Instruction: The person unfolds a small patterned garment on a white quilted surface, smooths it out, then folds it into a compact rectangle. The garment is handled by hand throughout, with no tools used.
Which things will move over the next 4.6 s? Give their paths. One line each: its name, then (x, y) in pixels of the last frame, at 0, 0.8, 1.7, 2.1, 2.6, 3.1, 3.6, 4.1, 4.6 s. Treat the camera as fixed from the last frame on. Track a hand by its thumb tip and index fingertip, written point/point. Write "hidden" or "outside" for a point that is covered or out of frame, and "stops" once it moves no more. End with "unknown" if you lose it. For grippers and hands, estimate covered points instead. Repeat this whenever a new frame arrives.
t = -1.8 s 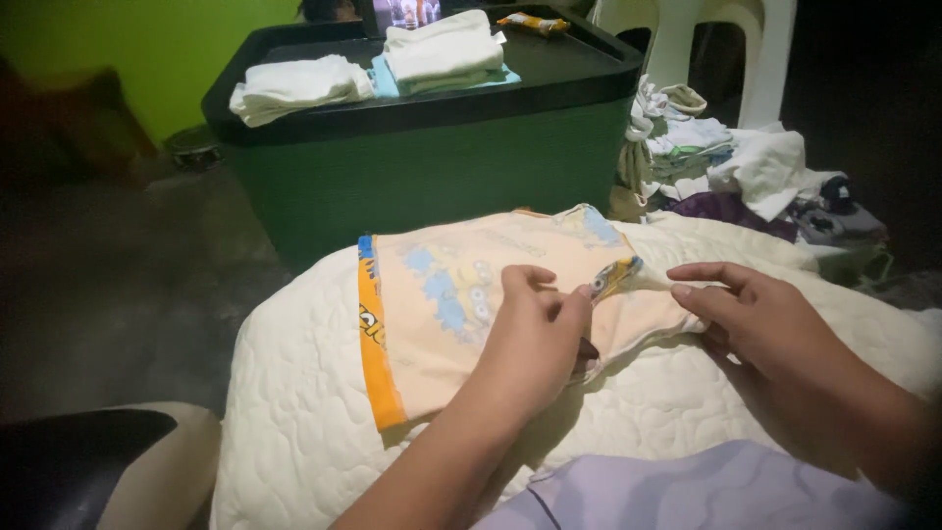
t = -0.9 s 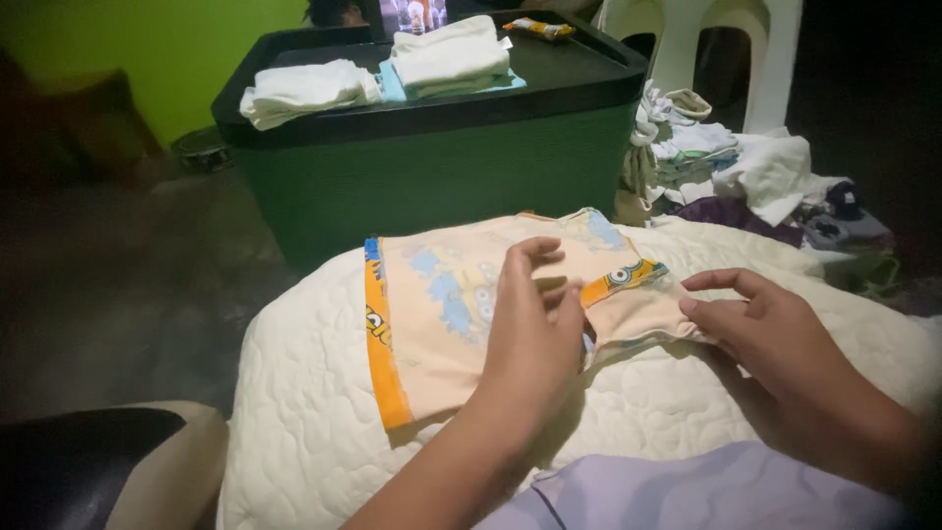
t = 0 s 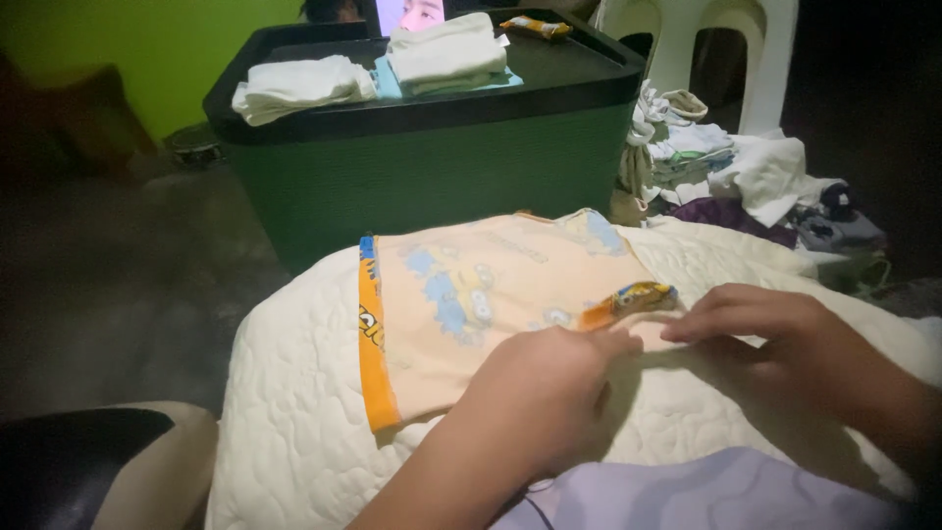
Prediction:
peach cartoon-print baby shirt with orange trim: (508, 299) (510, 302) (518, 316) (524, 318) (525, 322) (526, 322) (534, 321) (545, 323) (540, 327)
left hand: (603, 389)/(623, 365) (568, 461)/(603, 398) (386, 251)/(381, 251) (388, 248)/(384, 238) (398, 254)/(394, 245) (405, 259)/(398, 253) (437, 231)/(411, 202) (550, 231)/(551, 206) (563, 219)/(547, 225)
right hand: (688, 354)/(664, 340) (619, 371)/(587, 310) (565, 213)/(584, 200) (572, 220)/(587, 196) (583, 223)/(570, 194) (575, 209)/(575, 177) (602, 224)/(582, 189) (593, 223)/(578, 185) (616, 235)/(589, 189)

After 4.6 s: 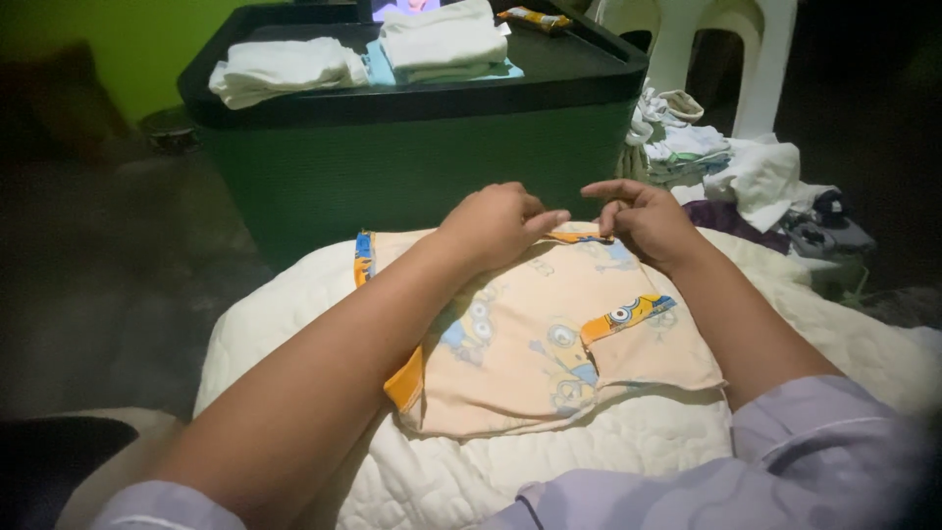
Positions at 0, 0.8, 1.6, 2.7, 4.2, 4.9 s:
peach cartoon-print baby shirt with orange trim: (533, 327) (528, 330) (504, 325) (511, 282) (501, 295) (496, 295)
left hand: (561, 215)/(543, 222) (559, 267)/(539, 256) (327, 452)/(403, 405) (301, 294)/(326, 347) (320, 245)/(333, 243) (442, 289)/(426, 236)
right hand: (613, 233)/(587, 185) (584, 198)/(569, 202) (727, 394)/(656, 330) (739, 285)/(715, 295) (631, 219)/(636, 199) (609, 306)/(609, 310)

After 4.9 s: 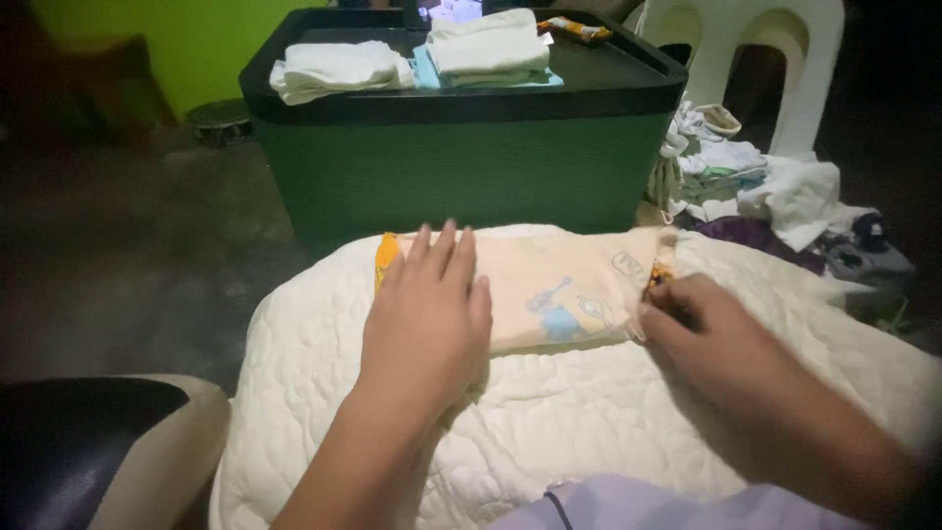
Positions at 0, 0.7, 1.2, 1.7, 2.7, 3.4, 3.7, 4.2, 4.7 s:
left hand: (481, 281)/(467, 232) (485, 292)/(465, 250) (487, 294)/(468, 251) (489, 297)/(468, 253) (458, 279)/(422, 228) (369, 299)/(364, 315) (422, 346)/(386, 378) (392, 307)/(383, 330) (373, 311)/(363, 299)
right hand: (637, 306)/(637, 311) (659, 299)/(658, 303) (661, 305)/(653, 270) (710, 292)/(689, 270) (715, 277)/(721, 275) (721, 238)/(726, 233) (568, 233)/(563, 231) (409, 256)/(412, 242) (416, 216)/(408, 215)

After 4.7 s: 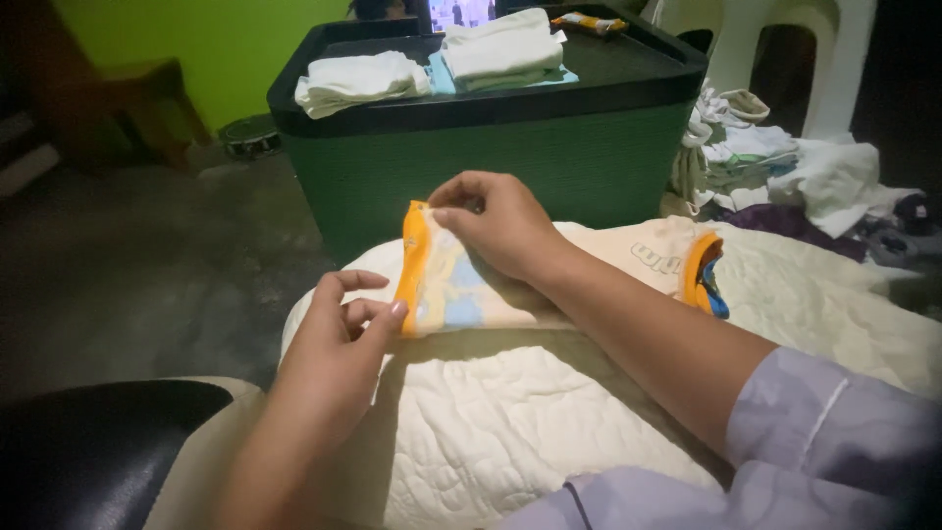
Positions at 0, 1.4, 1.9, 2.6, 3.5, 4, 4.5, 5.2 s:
peach cartoon-print baby shirt with orange trim: (545, 291) (557, 282) (525, 278) (526, 283) (533, 281) (519, 282) (526, 280) (578, 249)
left hand: (397, 304)/(387, 293) (438, 209)/(439, 236) (386, 251)/(353, 219) (459, 274)/(439, 249) (502, 270)/(494, 251) (480, 274)/(471, 252) (497, 278)/(491, 249) (658, 290)/(607, 239)
right hand: (435, 211)/(428, 211) (658, 231)/(679, 258) (638, 189)/(669, 159) (595, 236)/(574, 236) (606, 236)/(622, 225) (530, 285)/(513, 258) (636, 240)/(673, 235) (662, 198)/(664, 196)

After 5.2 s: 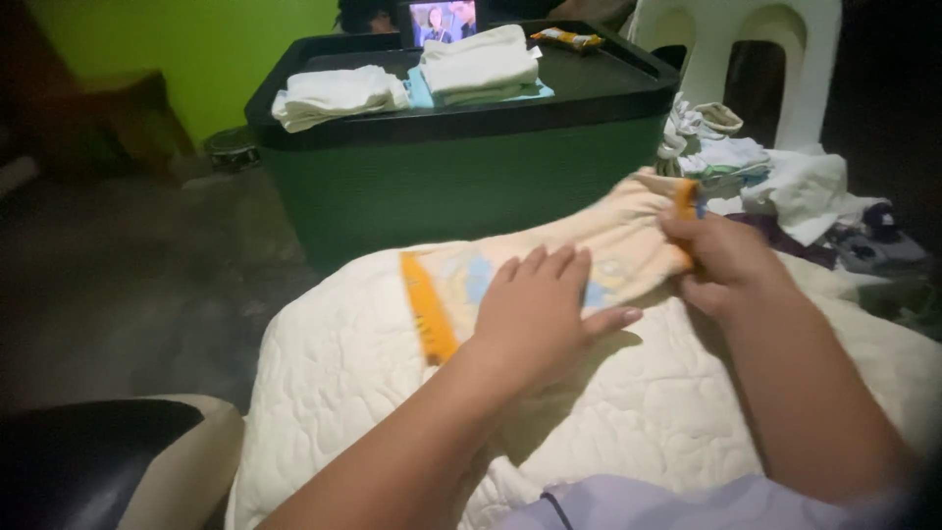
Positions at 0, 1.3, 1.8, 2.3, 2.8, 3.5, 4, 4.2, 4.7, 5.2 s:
peach cartoon-print baby shirt with orange trim: (556, 265) (510, 293) (515, 284) (520, 283) (526, 302) (520, 278) (516, 307) (507, 296) (512, 285) (512, 282)
left hand: (633, 309)/(584, 256) (416, 242)/(417, 311) (449, 249)/(447, 252) (515, 278)/(525, 249) (442, 277)/(397, 280) (461, 245)/(443, 240) (456, 304)/(453, 278) (456, 316)/(454, 297) (446, 288)/(451, 268) (491, 328)/(483, 322)
right hand: (639, 214)/(642, 211) (461, 320)/(488, 273) (445, 341)/(446, 333) (525, 285)/(502, 241) (590, 252)/(601, 260) (570, 255)/(571, 227) (560, 280)/(558, 266) (494, 329)/(511, 313) (493, 321)/(496, 309) (499, 304)/(504, 313)

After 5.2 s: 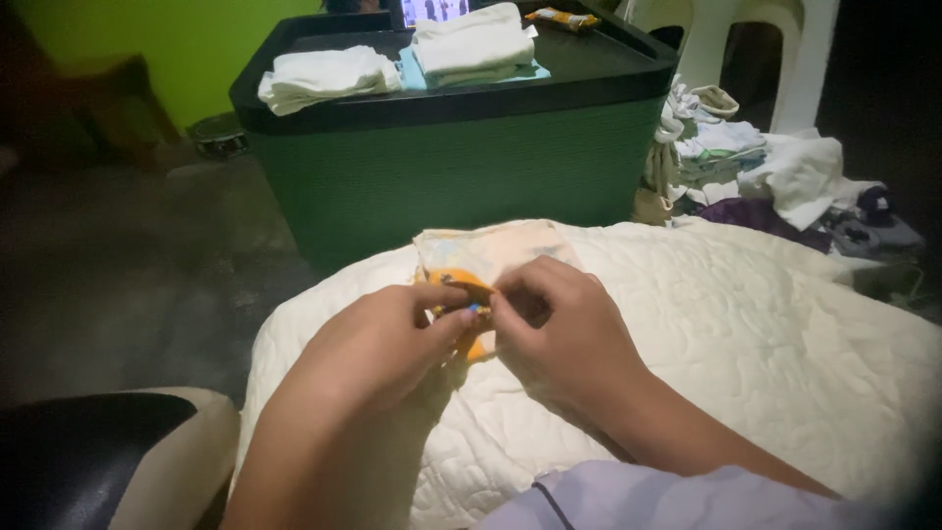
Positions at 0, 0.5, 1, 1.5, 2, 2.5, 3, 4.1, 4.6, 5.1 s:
peach cartoon-print baby shirt with orange trim: (497, 269) (498, 272) (497, 273) (500, 272) (498, 272) (499, 272) (499, 271) (498, 291) (508, 292) (505, 283)
left hand: (476, 316)/(470, 310) (483, 288)/(476, 292) (471, 283)/(455, 306) (451, 275)/(407, 280) (436, 268)/(418, 265) (435, 259)/(403, 213) (458, 271)/(455, 245) (452, 267)/(433, 254) (438, 251)/(426, 248) (431, 233)/(430, 234)
right hand: (485, 291)/(490, 300) (477, 305)/(482, 303) (464, 320)/(467, 315) (456, 335)/(455, 327) (458, 345)/(448, 343) (458, 346)/(446, 335) (483, 314)/(473, 295) (540, 251)/(543, 231) (538, 233)/(524, 218) (538, 215)/(534, 213)

